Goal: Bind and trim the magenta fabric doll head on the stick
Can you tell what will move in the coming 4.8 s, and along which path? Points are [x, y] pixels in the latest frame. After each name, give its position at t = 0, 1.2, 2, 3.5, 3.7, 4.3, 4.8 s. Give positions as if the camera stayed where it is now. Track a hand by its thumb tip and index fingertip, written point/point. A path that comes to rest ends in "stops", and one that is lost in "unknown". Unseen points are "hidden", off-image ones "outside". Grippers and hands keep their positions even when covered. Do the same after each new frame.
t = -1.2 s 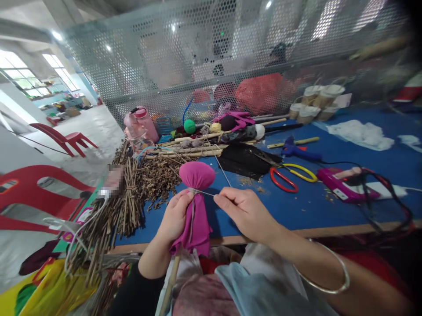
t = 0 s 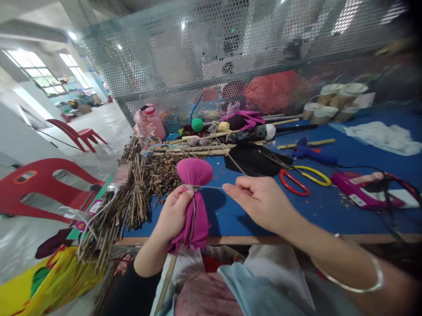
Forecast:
magenta fabric doll head on a stick: [194, 197] [204, 204] [203, 202] [210, 212] [215, 220] [212, 207] [201, 199]
thin gray string: [212, 188] [208, 190] [218, 199] [214, 205] [217, 214] [216, 195] [224, 199]
left hand: [194, 188]/[196, 196] [207, 196]/[208, 203] [201, 193]/[203, 203] [207, 202]/[210, 211] [217, 212]/[218, 223] [215, 196]/[219, 203] [200, 191]/[203, 197]
right hand: [224, 187]/[252, 205] [211, 182]/[216, 175] [221, 200]/[238, 215] [222, 205]/[218, 210] [221, 209]/[220, 214] [225, 185]/[230, 189] [241, 202]/[264, 217]

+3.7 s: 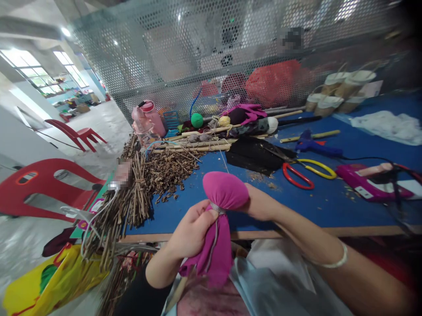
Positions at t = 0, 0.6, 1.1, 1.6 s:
magenta fabric doll head on a stick: [219, 216] [215, 203] [204, 195] [232, 247]
thin gray string: [220, 210] [219, 191] [227, 195] [238, 174]
left hand: [220, 208]/[221, 219] [218, 192]/[222, 198] [203, 187]/[206, 193] [235, 237]/[231, 248]
right hand: [224, 205]/[223, 209] [228, 180]/[233, 184] [245, 198]/[270, 212] [230, 207]/[239, 212]

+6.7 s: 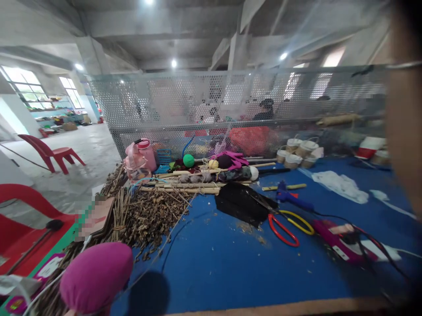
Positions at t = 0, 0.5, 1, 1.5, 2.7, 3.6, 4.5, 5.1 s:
magenta fabric doll head on a stick: hidden [200, 284] [221, 285] outside [202, 274] [196, 279] [195, 285] [203, 295]
thin gray string: [231, 220] [235, 283] [240, 273] hidden [204, 260] [194, 258] [243, 253] [247, 259]

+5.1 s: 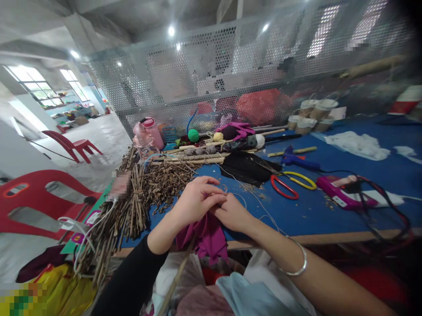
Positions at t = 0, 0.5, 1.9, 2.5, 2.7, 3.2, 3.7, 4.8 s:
magenta fabric doll head on a stick: [206, 225] [204, 215] [204, 214] [208, 215] [207, 221] [203, 216] [206, 214] [210, 224]
thin gray string: [243, 200] [198, 202] [206, 205] [207, 201] [206, 198] [208, 198] [215, 205] [209, 200]
left hand: [219, 192]/[224, 191] [194, 189]/[190, 186] [184, 218]/[190, 226] [205, 202]/[208, 192] [206, 197]/[212, 194] [200, 194]/[201, 199] [197, 194]/[196, 200] [214, 201]/[212, 205]
right hand: [208, 203]/[203, 207] [207, 208]/[206, 206] [208, 208]/[210, 207] [210, 200]/[209, 203] [212, 195]/[206, 195] [216, 200]/[216, 206] [226, 202]/[231, 209] [209, 192]/[211, 197]

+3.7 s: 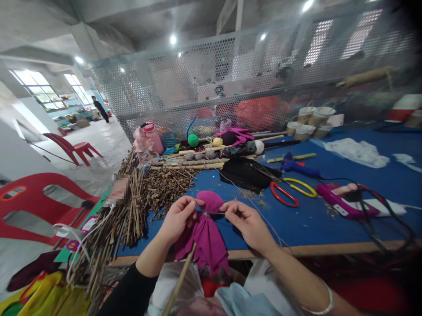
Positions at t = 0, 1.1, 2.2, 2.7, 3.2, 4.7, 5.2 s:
magenta fabric doll head on a stick: [205, 222] [208, 232] [203, 226] [210, 231] [207, 231] [204, 234] [207, 226]
thin gray string: [214, 212] [207, 207] [206, 209] [207, 210] [207, 210] [206, 215] [207, 211]
left hand: [196, 201]/[195, 207] [213, 209]/[211, 213] [197, 192]/[200, 196] [205, 216]/[211, 201] [206, 207]/[207, 214] stops
right hand: [226, 210]/[230, 217] [208, 200]/[210, 205] [209, 209]/[202, 212] [209, 207]/[205, 208] [209, 211]/[218, 215] [206, 225]/[207, 223] [209, 213]/[206, 218]

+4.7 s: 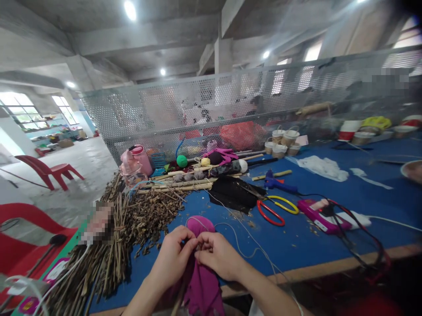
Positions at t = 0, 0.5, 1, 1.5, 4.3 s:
magenta fabric doll head on a stick: [196, 267] [200, 256] [195, 261] [198, 253] [193, 252]
thin gray string: [198, 242] [199, 238] [198, 237] [199, 243] [229, 227]
left hand: [195, 238]/[195, 249] [194, 237]/[196, 245] [194, 237]/[196, 244] [184, 230]/[184, 240] unknown
right hand: [196, 257]/[197, 255] [199, 242]/[196, 249] [194, 242]/[197, 245] [216, 250]/[207, 253] [225, 145]/[222, 142]

